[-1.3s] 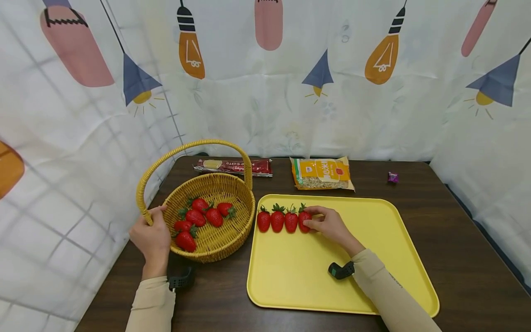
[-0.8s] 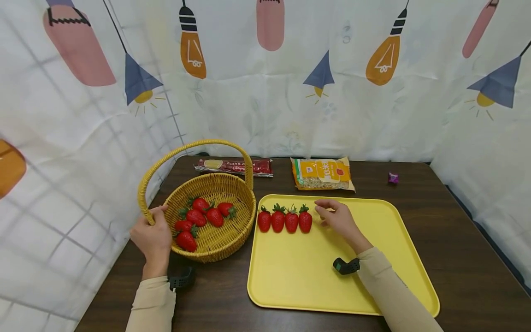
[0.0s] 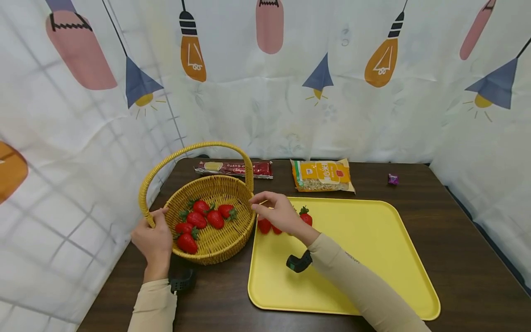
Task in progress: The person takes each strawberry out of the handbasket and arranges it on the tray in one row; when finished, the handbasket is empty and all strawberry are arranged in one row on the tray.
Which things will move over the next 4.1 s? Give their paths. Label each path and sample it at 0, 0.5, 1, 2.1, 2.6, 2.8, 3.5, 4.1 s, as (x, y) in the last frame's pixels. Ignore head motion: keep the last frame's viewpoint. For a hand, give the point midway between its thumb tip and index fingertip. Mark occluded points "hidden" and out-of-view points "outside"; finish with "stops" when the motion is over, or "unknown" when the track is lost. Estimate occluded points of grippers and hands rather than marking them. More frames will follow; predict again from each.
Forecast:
red strawberry: (187, 243) (187, 243) (187, 243) (189, 246) (190, 245) (194, 241) (205, 233) (241, 222)
right hand: (243, 206) (196, 227) (181, 229) (175, 253) (177, 251) (177, 243) (190, 231) (226, 219)

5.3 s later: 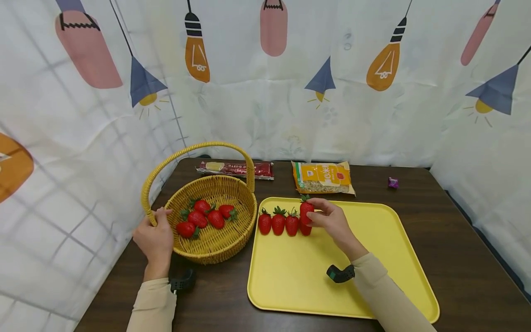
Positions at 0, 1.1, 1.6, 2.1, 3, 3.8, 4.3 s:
red strawberry: (307, 213) (323, 221) (320, 224) stops
right hand: (299, 209) (315, 218) (314, 221) (312, 222) (320, 203) (238, 208) (214, 204)

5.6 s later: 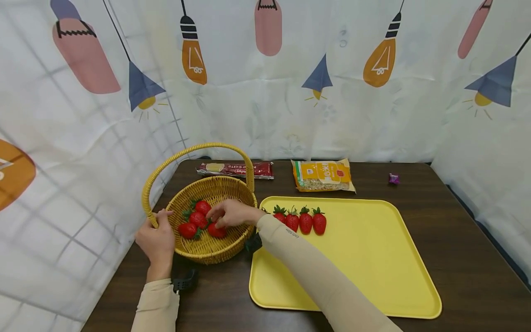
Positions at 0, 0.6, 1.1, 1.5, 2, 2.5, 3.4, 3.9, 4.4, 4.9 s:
red strawberry: (217, 231) (218, 243) (217, 246) (214, 238) (218, 227) (235, 222) (292, 218) (319, 215) (337, 216) (344, 220)
right hand: (201, 225) (203, 245) (201, 253) (196, 240) (202, 224) (222, 220) (284, 213) (312, 211) (329, 212) (337, 214)

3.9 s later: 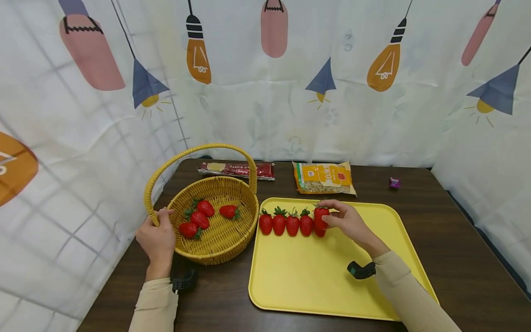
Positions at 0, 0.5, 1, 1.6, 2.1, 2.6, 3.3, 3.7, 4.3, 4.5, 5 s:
red strawberry: (321, 218) (339, 219) (345, 222) (339, 227) (337, 227) stops
right hand: (313, 213) (330, 214) (338, 217) (332, 222) (331, 223) (329, 224) (334, 219) (343, 209) (279, 195) (245, 197) (212, 195)

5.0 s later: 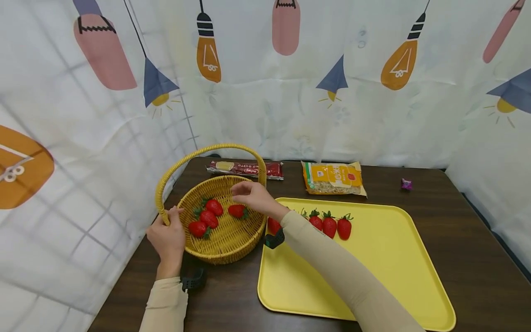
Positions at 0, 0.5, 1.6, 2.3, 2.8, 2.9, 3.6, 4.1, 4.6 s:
red strawberry: (237, 211) (237, 211) (233, 230) (229, 239) (228, 230) (228, 227) (240, 212) (254, 204) (274, 204)
right hand: (222, 195) (217, 198) (217, 230) (217, 240) (214, 232) (213, 230) (224, 215) (238, 205) (259, 205)

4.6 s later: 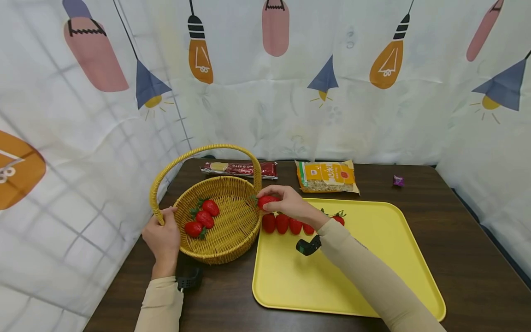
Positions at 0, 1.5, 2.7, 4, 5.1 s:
red strawberry: (267, 203) (340, 204) (360, 220) (354, 224) (351, 224)
right hand: (252, 204) (330, 201) (352, 215) (348, 221) (358, 213)

